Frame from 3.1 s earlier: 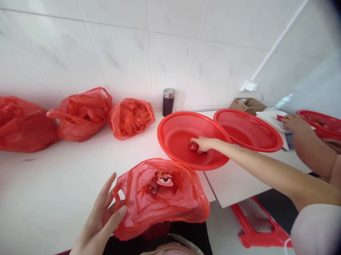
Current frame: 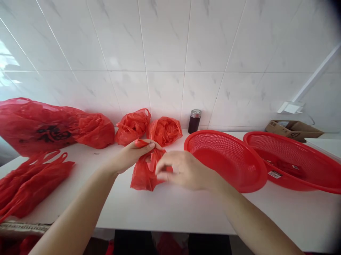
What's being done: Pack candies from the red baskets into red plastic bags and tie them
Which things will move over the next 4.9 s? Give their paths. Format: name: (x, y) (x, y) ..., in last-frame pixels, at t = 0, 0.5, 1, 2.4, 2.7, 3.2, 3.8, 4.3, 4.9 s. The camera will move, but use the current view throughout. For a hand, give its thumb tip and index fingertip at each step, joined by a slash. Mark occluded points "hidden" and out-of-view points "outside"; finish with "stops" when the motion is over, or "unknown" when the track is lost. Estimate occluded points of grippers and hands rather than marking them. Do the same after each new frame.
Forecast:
red plastic bag: (147, 170) (162, 178) (149, 176) (150, 163) (150, 163) (145, 164) (96, 166) (49, 184) (44, 179)
left hand: (155, 144)/(162, 150) (145, 155)/(154, 154) (121, 181)/(126, 180) (144, 158)/(147, 157) (139, 160)/(142, 162) (135, 167)/(134, 160) (96, 160)/(95, 160) (62, 187)/(46, 170) (54, 188)/(40, 177)
right hand: (160, 169)/(158, 169) (154, 153)/(149, 148) (171, 151)/(170, 157) (162, 154)/(164, 154) (167, 151)/(166, 152) (168, 148)/(168, 150) (168, 150)/(171, 148) (167, 151)/(170, 149) (166, 151)/(169, 150)

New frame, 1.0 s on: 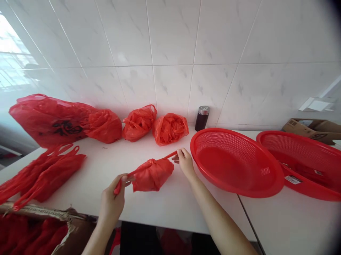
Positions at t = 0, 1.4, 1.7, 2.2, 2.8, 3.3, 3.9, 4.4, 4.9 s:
red plastic bag: (153, 175) (155, 160) (155, 160) (150, 161) (104, 161) (62, 174) (59, 170) (89, 152) (89, 152)
round red plastic basket: (304, 163) (304, 163) (304, 163) (304, 163) (304, 163) (304, 163) (304, 163) (304, 163) (318, 161)
left hand: (127, 176)/(131, 175) (150, 154)/(153, 153) (144, 156)/(148, 158) (140, 162)/(139, 156) (104, 154)/(103, 154) (75, 177)/(60, 162) (68, 178)/(56, 168) (153, 148)/(151, 135) (197, 153)/(191, 149)
right hand: (177, 149)/(175, 155) (168, 151)/(169, 151) (172, 148)/(172, 149) (174, 145)/(173, 147) (173, 147)/(177, 145) (172, 148)/(176, 146) (172, 148)/(174, 147) (182, 203)/(181, 200) (319, 185)/(333, 184)

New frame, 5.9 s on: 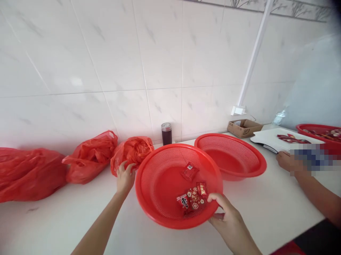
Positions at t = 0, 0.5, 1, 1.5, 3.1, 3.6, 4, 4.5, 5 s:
red plastic bag: hidden (112, 162) (87, 205) hidden outside (153, 253) (161, 247) (172, 237) (166, 245)
round red plastic basket: (179, 186) (176, 168) stops
red bag stuffed with spare bags: (132, 155) (132, 155) (114, 162) (120, 164) (130, 160) stops
handful of wrapped candies: (192, 198) (192, 198) (192, 198) (192, 198) (192, 198) (192, 198) (179, 183) (179, 177) (163, 222)
left hand: (138, 166)/(136, 161) (104, 163)/(104, 160) (71, 205)/(70, 196) unknown
right hand: (206, 210)/(207, 203) (168, 219)/(167, 211) (123, 183)/(122, 175) (135, 174)/(137, 166) outside/(150, 243) (174, 184)/(176, 174) (171, 190)/(176, 177) (173, 185)/(175, 176) (161, 243)/(162, 217)

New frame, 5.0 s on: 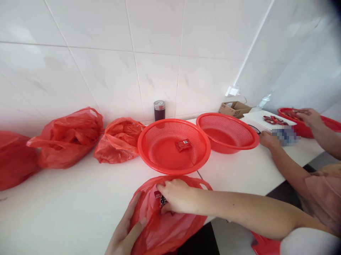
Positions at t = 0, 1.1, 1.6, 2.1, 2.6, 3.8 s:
red plastic bag: (168, 220) (151, 238) (129, 229) outside (114, 233) (112, 234)
handful of wrapped candies: (162, 199) hidden (129, 222) hidden hidden hidden
red candy packet: (184, 145) (142, 213) hidden hidden hidden hidden
left hand: (142, 213)/(139, 194) (98, 252)/outside unknown
right hand: (161, 217)/(160, 195) (144, 225)/(138, 197) (181, 215)/(188, 208) (184, 148)/(179, 142) (89, 167)/(55, 161) (135, 180)/(136, 191)

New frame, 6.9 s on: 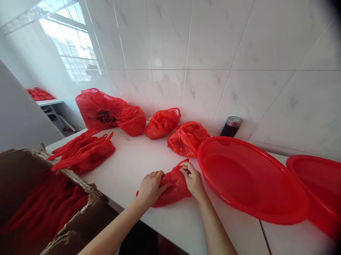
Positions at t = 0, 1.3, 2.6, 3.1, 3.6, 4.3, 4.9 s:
red plastic bag: (169, 188) (169, 191) (116, 160) (121, 148) stops
round red plastic basket: (319, 191) (319, 191) (319, 191) (319, 191) (319, 191) outside hidden
round red plastic basket: (250, 179) (250, 179) (250, 179) (250, 179) (250, 179) (269, 175) hidden
left hand: (171, 183)/(164, 182) (146, 204)/(152, 194) (125, 149)/(119, 151) (127, 167)/(124, 166) (163, 169)/(162, 170) (228, 169)/(221, 168) (292, 197)/(273, 183)
right hand: (183, 168)/(180, 168) (177, 181)/(172, 167) (183, 167)/(181, 165) (178, 169)/(177, 169) outside outside unknown

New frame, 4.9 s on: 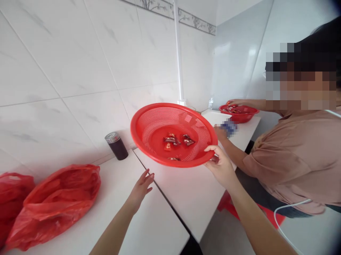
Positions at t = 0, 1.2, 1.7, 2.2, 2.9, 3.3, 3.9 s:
red plastic bag: hidden hidden (53, 213) (49, 219) outside outside outside
round red plastic basket: (174, 135) (143, 176) stops
red bag stuffed with spare bags: (56, 205) (56, 205) (57, 206) (88, 183) stops
left hand: (153, 173)/(151, 169) (47, 236)/(46, 236) (57, 232)/(34, 218) (27, 229)/(28, 214) outside outside outside
right hand: (201, 161)/(206, 153) (97, 235)/(98, 237) (64, 204)/(63, 203) (64, 201)/(67, 201) (78, 223)/(91, 232) (95, 215)/(104, 211) outside

